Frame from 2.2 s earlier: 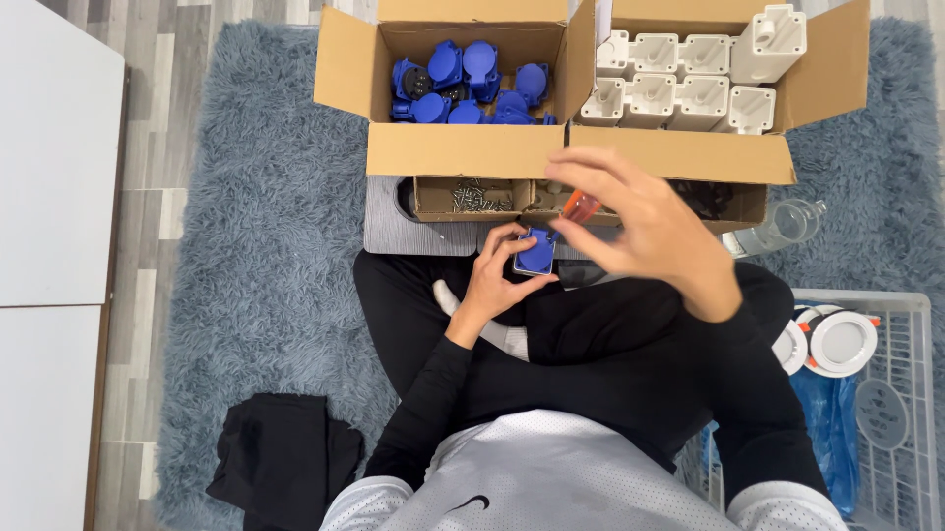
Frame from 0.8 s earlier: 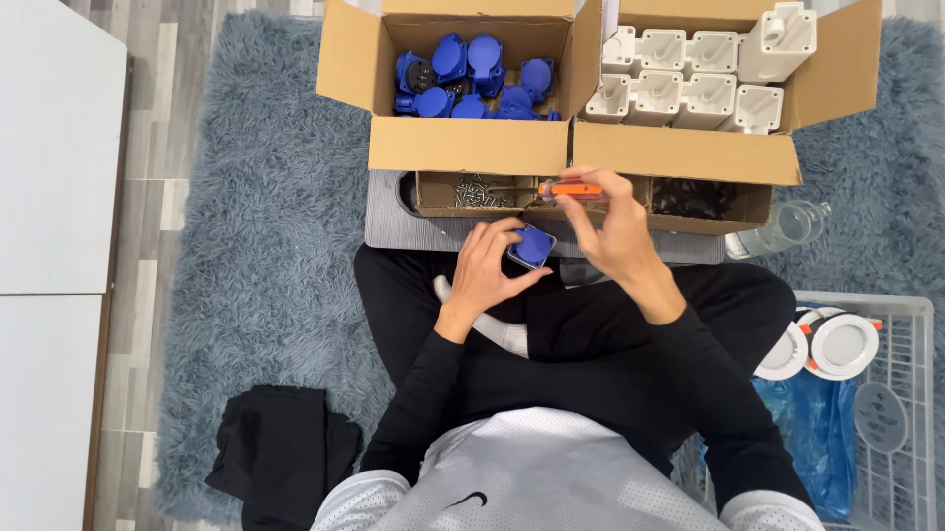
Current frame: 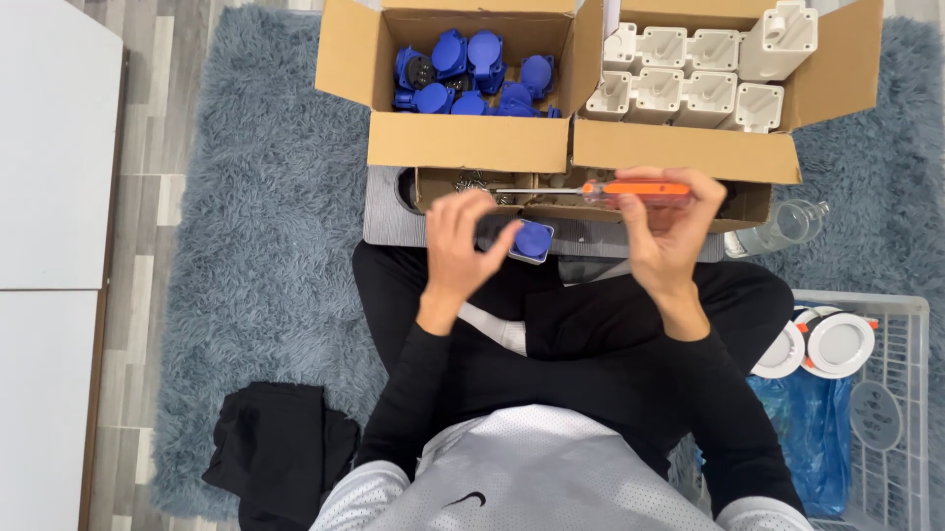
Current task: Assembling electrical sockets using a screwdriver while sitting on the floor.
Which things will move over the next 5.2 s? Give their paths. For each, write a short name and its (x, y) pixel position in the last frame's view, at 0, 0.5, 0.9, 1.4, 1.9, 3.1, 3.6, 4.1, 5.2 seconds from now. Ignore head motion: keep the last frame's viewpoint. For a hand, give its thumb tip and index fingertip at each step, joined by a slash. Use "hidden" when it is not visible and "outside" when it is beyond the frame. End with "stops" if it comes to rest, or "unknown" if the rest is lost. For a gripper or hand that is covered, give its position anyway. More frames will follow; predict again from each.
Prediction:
orange-handled screwdriver: (596, 190) (606, 192) (616, 188) (624, 196) (633, 201) (644, 201) (623, 190) (595, 185) (588, 193)
small metal screw: hidden hidden hidden (491, 199) (490, 209) (519, 247) (549, 230) stops
left hand: (520, 226)/(495, 206) (490, 193)/(493, 182) (484, 184)/(488, 184) (493, 200)/(493, 192) (490, 214)/(489, 207) (530, 260)/(523, 238) (548, 267)/(526, 230) stops
right hand: (626, 191)/(666, 169) (643, 188)/(682, 170) (653, 188)/(696, 170) (675, 193)/(724, 174) (689, 201)/(732, 187) (679, 191)/(739, 149) (637, 175)/(676, 130) (615, 189)/(624, 129) (571, 195)/(589, 144)

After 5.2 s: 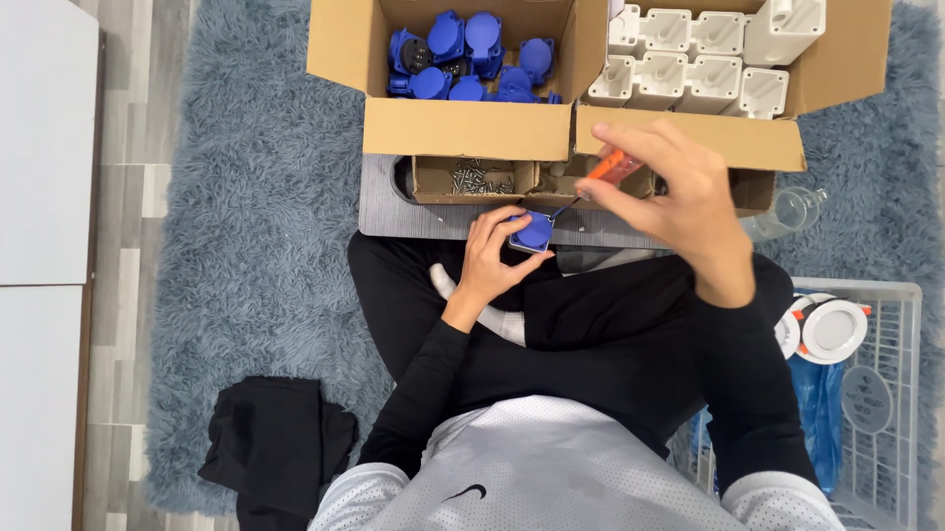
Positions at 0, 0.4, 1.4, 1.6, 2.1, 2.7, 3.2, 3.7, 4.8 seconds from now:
orange-handled screwdriver: (596, 180) (596, 185) (593, 193) (592, 188) (591, 201) (593, 191) (592, 194) (593, 198) (559, 181)
right hand: (579, 183)/(599, 129) (599, 190)/(589, 128) (598, 204)/(579, 143) (577, 188)/(582, 145) (594, 208)/(564, 149) (570, 188)/(573, 141) (573, 184)/(591, 154) (576, 203)/(574, 161) (552, 191)/(574, 175)

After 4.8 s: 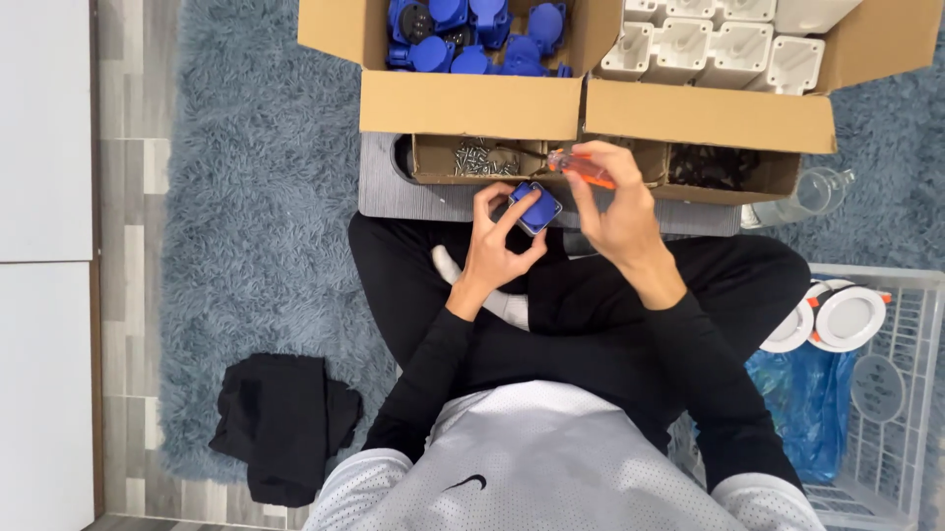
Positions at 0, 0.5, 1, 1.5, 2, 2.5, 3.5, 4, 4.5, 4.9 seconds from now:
orange-handled screwdriver: (565, 162) (594, 169) (635, 205) (634, 213) (653, 213) (575, 232) (456, 196) (505, 178) (504, 183) (509, 187)
small metal screw: hidden hidden (483, 192) (487, 205) (509, 231) (507, 225) (503, 209) hidden hidden hidden
left hand: (543, 230)/(536, 191) (537, 233)/(513, 191) (484, 202)/(488, 179) (480, 211)/(483, 199) (507, 234)/(513, 229) (560, 268)/(556, 222) (472, 199)/(417, 158) (534, 182)/(514, 137) (534, 185)/(519, 143) (513, 186)/(537, 149)
right hand: (559, 174)/(582, 156) (607, 177)/(641, 160) (699, 211)/(739, 201) (699, 217)/(737, 205) (706, 215)/(758, 177) (564, 234)/(606, 184) (520, 232)/(534, 211) stops

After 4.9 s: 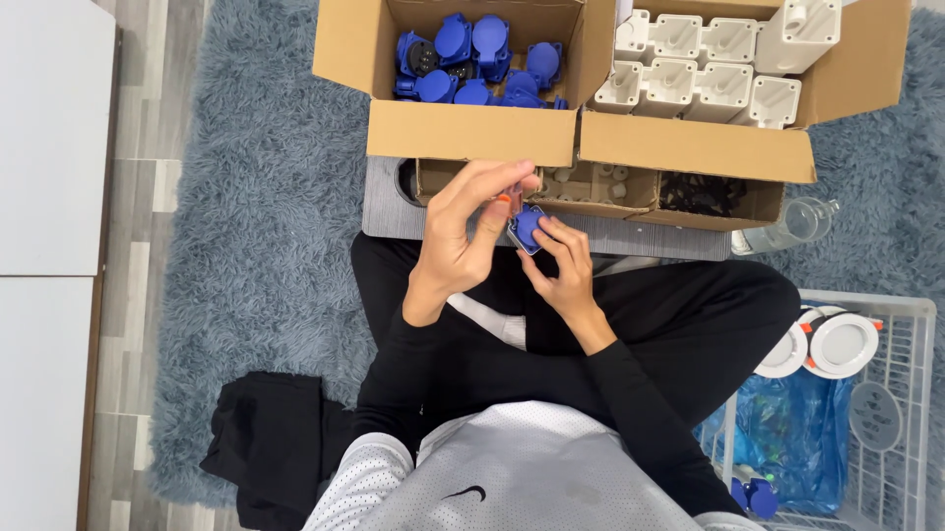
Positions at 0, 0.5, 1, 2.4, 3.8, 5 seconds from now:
left hand: (512, 200)/(534, 166) (539, 210)/(532, 167) (526, 208)/(530, 166) (526, 205)/(525, 165) (521, 205)/(541, 171) (542, 208)/(547, 161)

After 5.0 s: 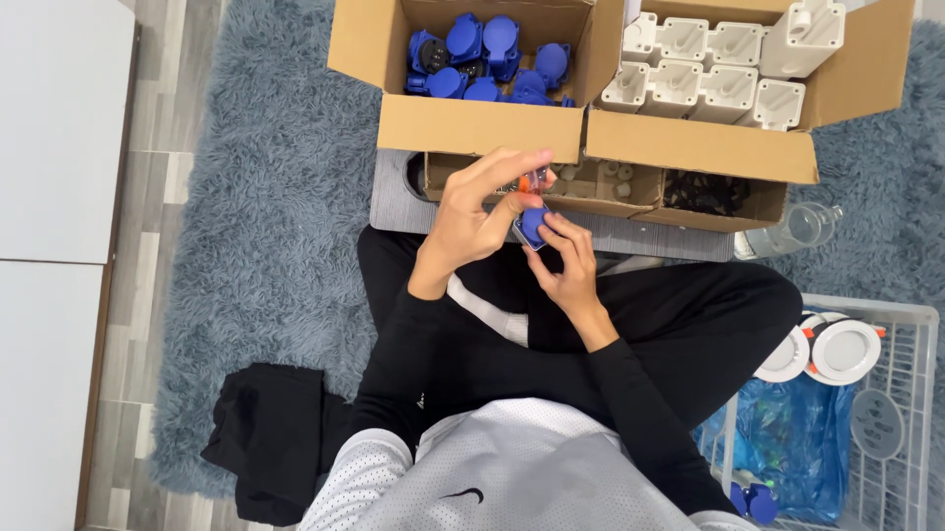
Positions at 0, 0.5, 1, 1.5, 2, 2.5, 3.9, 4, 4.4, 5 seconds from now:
orange-handled screwdriver: (529, 184) (484, 182) (443, 171) (456, 169) (412, 182) (403, 192) (441, 272) stops
small metal screw: hidden hidden hidden hidden (492, 168) (496, 182) (551, 274) (551, 275) stops
left hand: (548, 200)/(555, 153) (511, 191)/(490, 147) (457, 173)/(414, 156) (467, 170)/(433, 155) (413, 182)/(327, 177) (404, 189)/(315, 185) (427, 269)/(343, 245) (425, 269)/(341, 245) (426, 268)/(340, 244) (440, 266)/(347, 236)
right hand: (526, 245)/(539, 227) (526, 246)/(540, 227) (526, 245)/(542, 229) (528, 245)/(543, 229) (526, 245)/(540, 225) (524, 247)/(537, 226) (554, 281)/(558, 274) (553, 281)/(557, 275) (550, 284)/(556, 278) (545, 288)/(553, 283)

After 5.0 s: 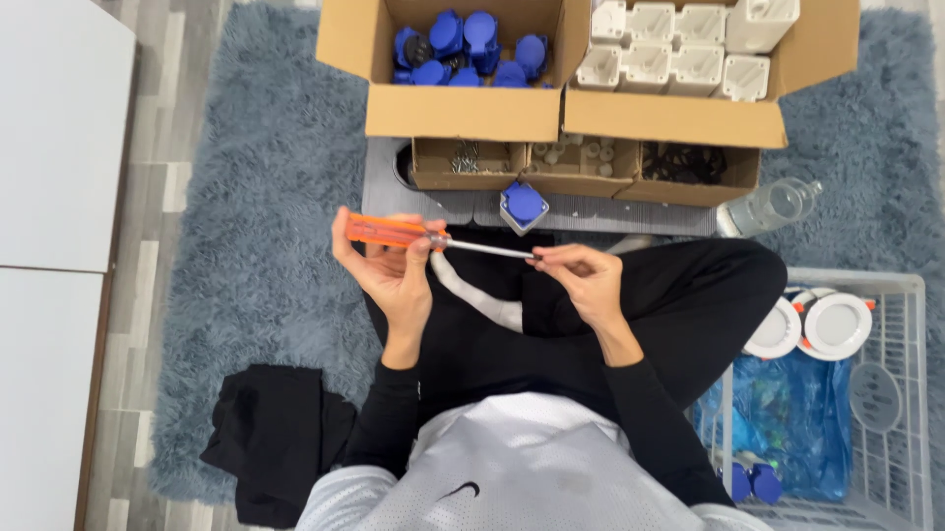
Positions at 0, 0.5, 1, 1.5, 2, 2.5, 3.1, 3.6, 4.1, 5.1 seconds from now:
orange-handled screwdriver: (436, 239) (438, 213) (470, 195) (508, 184) (515, 195) (513, 199) (519, 194) (522, 197) (520, 201) (524, 205)
small metal screw: (536, 257) (510, 236) (512, 223) hidden hidden hidden hidden hidden hidden hidden
left hand: (429, 237)/(339, 209) (450, 213)/(370, 172) (486, 202)/(435, 157) (532, 196)/(517, 150) (534, 207)/(529, 162) (533, 209)/(528, 166) (526, 206)/(533, 167) (530, 208)/(535, 168) (526, 202)/(543, 170) (538, 217)/(545, 174)
right hand: (535, 264)/(542, 258) (535, 242)/(516, 209) (524, 235)/(520, 209) (517, 237)/(524, 217) (518, 236)/(524, 217) (520, 236)/(524, 216) (519, 235)/(523, 213) (519, 236)/(524, 214) stops

